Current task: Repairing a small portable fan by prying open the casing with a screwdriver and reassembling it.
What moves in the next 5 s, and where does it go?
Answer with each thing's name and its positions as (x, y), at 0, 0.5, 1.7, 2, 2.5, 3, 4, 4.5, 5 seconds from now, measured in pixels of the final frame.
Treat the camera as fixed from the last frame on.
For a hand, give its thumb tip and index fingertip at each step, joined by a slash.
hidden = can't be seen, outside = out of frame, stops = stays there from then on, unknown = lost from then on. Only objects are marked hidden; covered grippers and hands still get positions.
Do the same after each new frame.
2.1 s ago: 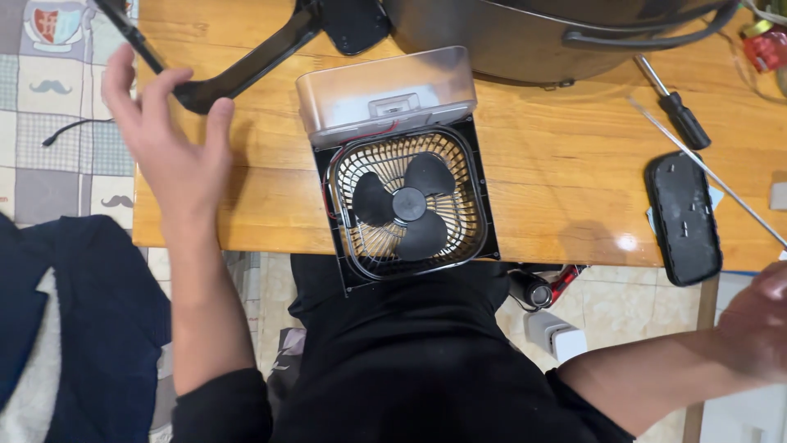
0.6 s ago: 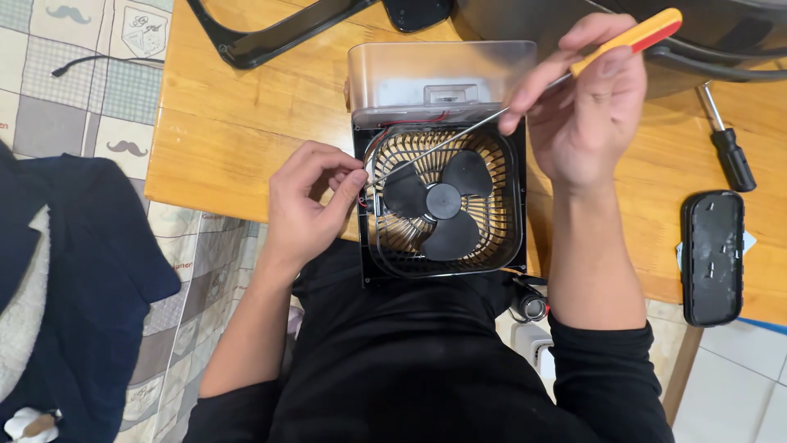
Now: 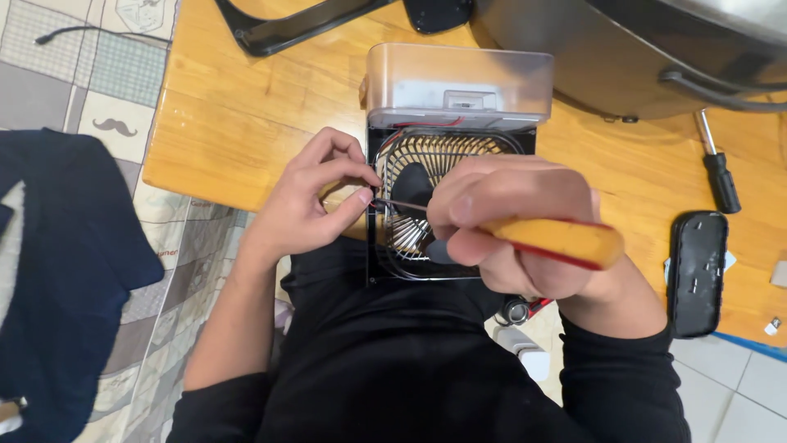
small black fan with translucent tank: (453, 160) (454, 161) (451, 155) (458, 146) (463, 151) (462, 151) (471, 187) (500, 190) (500, 191)
long screwdriver with yellow and red handle: (498, 226) (489, 224) (467, 222) (442, 172) (519, 170) (512, 186) (637, 190) (655, 236) (652, 243)
left hand: (372, 193)/(381, 185) (373, 191)/(380, 189) (371, 190)/(380, 184) (377, 187)/(388, 167) (379, 189)/(395, 161) (380, 188)/(395, 160) (394, 202)/(391, 160) (419, 189)/(426, 166) (436, 197)/(439, 197)
right hand: (466, 248)/(458, 216) (452, 250)/(445, 215) (405, 220)/(393, 205) (396, 191)/(382, 181) (454, 183)/(441, 167) (441, 193)/(427, 175) (653, 194)/(633, 186) (682, 254)/(663, 235) (684, 262)/(649, 239)

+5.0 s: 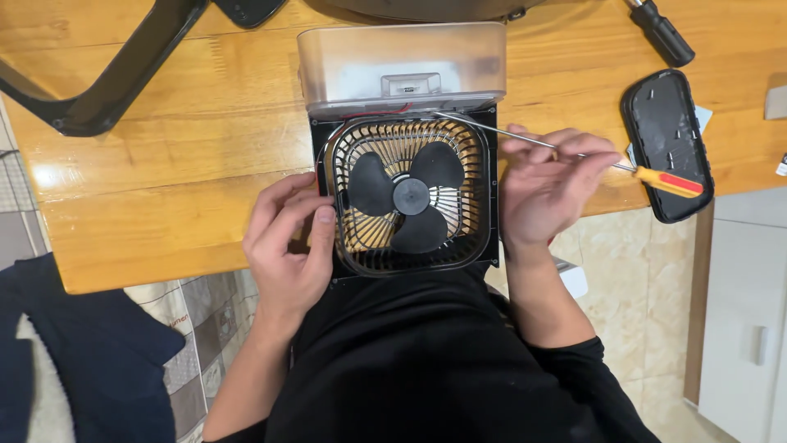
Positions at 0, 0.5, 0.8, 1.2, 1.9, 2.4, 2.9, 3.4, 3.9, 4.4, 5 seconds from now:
small black fan with translucent tank: (407, 160) (410, 162) (413, 165) (421, 168) (421, 170) (422, 171) (420, 171) (420, 171) (422, 168) stops
long screwdriver with yellow and red handle: (575, 154) (560, 153) (606, 197) (496, 307) (499, 318) (495, 326) (488, 333) (483, 334) (482, 331) (480, 329) (486, 325)
left hand: (324, 206)/(330, 202) (332, 218)/(335, 206) (327, 215)/(327, 200) (332, 207)/(344, 201) (338, 211)/(345, 209) (340, 201)/(343, 208) (343, 210)/(347, 216) (344, 214)/(350, 218) (349, 214)/(361, 207) (348, 217)/(359, 206) (346, 219)/(355, 211)
right hand: (613, 162)/(572, 150) (597, 162)/(555, 150) (610, 193)/(572, 185) (474, 324)/(433, 288) (482, 334)/(438, 298) (475, 337)/(433, 298) (468, 348)/(428, 303) (459, 349)/(424, 305) (454, 350)/(421, 308) (457, 348)/(420, 303) (437, 322)/(429, 298)

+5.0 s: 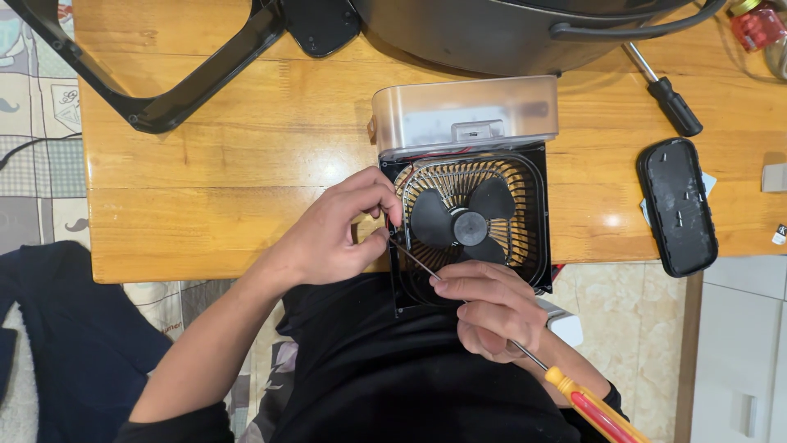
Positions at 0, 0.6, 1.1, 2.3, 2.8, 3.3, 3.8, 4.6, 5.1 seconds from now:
long screwdriver with yellow and red handle: (521, 348) (536, 342) (540, 340) (551, 335) (630, 323) (623, 95) (600, 94) (592, 82) (597, 73)
left hand: (383, 235)/(395, 228) (380, 233)/(395, 228) (378, 234)/(393, 226) (382, 220)/(365, 145) (397, 190)/(388, 170) (387, 170)/(372, 165) (384, 161)/(370, 162) (384, 155)/(360, 153) (387, 147)/(379, 107)
right hand: (474, 341)/(463, 318) (489, 334)/(479, 313) (490, 332)/(483, 312) (534, 338)/(484, 310) (609, 329)/(545, 292) (591, 106)/(531, 123) (570, 97)/(521, 116) (559, 85)/(516, 109) (564, 81)/(518, 104)

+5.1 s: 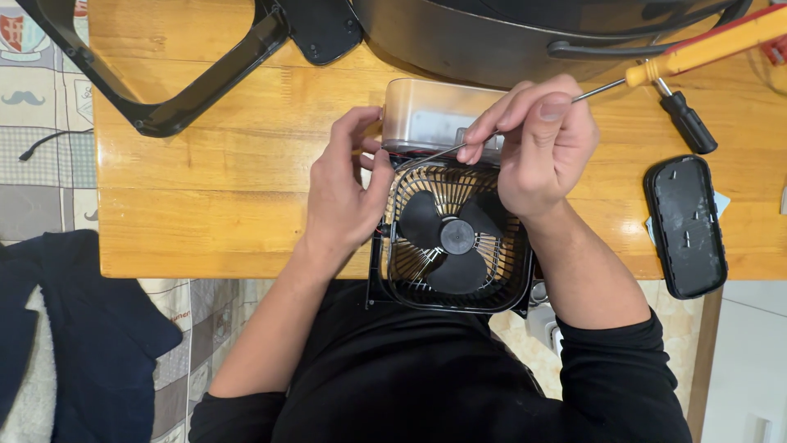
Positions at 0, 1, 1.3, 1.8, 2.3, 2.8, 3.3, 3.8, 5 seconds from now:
long screwdriver with yellow and red handle: (590, 94) (596, 89) (596, 87) (590, 96) (561, 144) (561, 142) (560, 143) (558, 146) (548, 154)
left hand: (383, 154)/(375, 115) (381, 154)/(415, 82) (379, 152)/(414, 88) (373, 160)/(418, 97) (380, 161)/(410, 86) (384, 168)/(413, 94) (387, 175)/(411, 94) (389, 185)/(403, 80) (386, 181)/(404, 81)
right hand: (555, 100)/(511, 120) (558, 96)/(515, 116) (557, 96)/(513, 116) (550, 104)/(508, 121) (502, 144)/(471, 151) (498, 145)/(470, 152) (498, 145)/(470, 152) (498, 152)/(467, 155) (489, 158)/(462, 164)

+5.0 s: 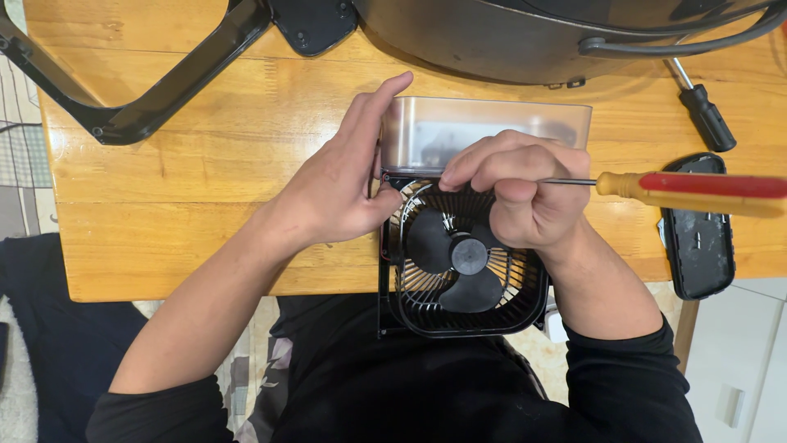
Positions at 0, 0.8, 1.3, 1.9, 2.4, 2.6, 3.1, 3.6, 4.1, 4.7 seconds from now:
long screwdriver with yellow and red handle: (588, 182) (602, 182) (600, 183) (619, 172) (556, 219) (559, 218) (568, 223) (549, 232) (569, 223) (561, 226)
left hand: (389, 193)/(409, 80) (383, 190)/(410, 86) (388, 189)/(411, 88) (366, 229)/(354, 144) (373, 265)/(371, 192) (370, 268)/(373, 193) (373, 267)/(379, 193) (375, 261)/(379, 191) (376, 261)/(384, 189) (377, 260)/(387, 191)
right hand: (520, 189)/(480, 183) (536, 191)/(488, 179) (532, 191)/(485, 181) (580, 189)/(518, 189) (491, 234)/(481, 209) (489, 240)/(457, 238) (501, 247)/(464, 243) (476, 248)/(450, 238) (502, 242)/(463, 237) (486, 243)/(456, 237)

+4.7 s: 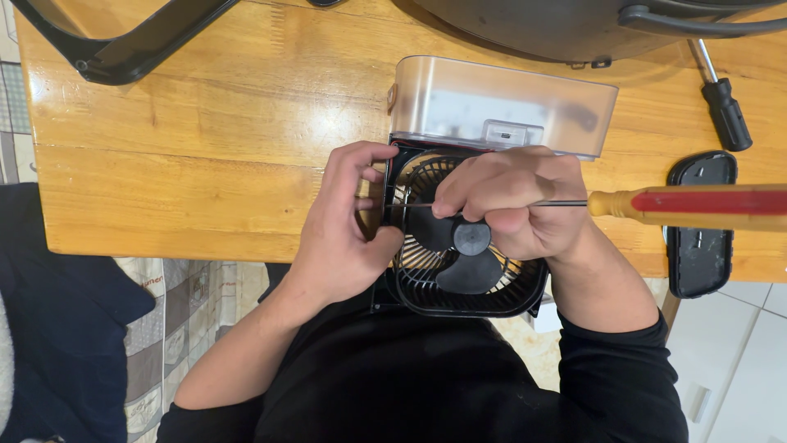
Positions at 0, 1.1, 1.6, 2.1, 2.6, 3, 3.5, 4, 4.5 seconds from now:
long screwdriver with yellow and red handle: (585, 203) (622, 187) (615, 187) (614, 187) (641, 201) (650, 191) (619, 185) stops
left hand: (379, 232)/(397, 158) (375, 222)/(386, 158) (388, 202)/(394, 174) (378, 200)/(392, 171) (370, 196)/(395, 173) (370, 190)/(392, 164) (375, 194)/(392, 165) (375, 188)/(391, 169) (368, 190)/(390, 166)
right hand: (505, 216)/(468, 210) (554, 188)/(503, 173) (545, 187)/(494, 173) (543, 189)/(490, 175) (571, 193)/(519, 172) (578, 180)/(525, 166) (547, 179)/(490, 167) stops

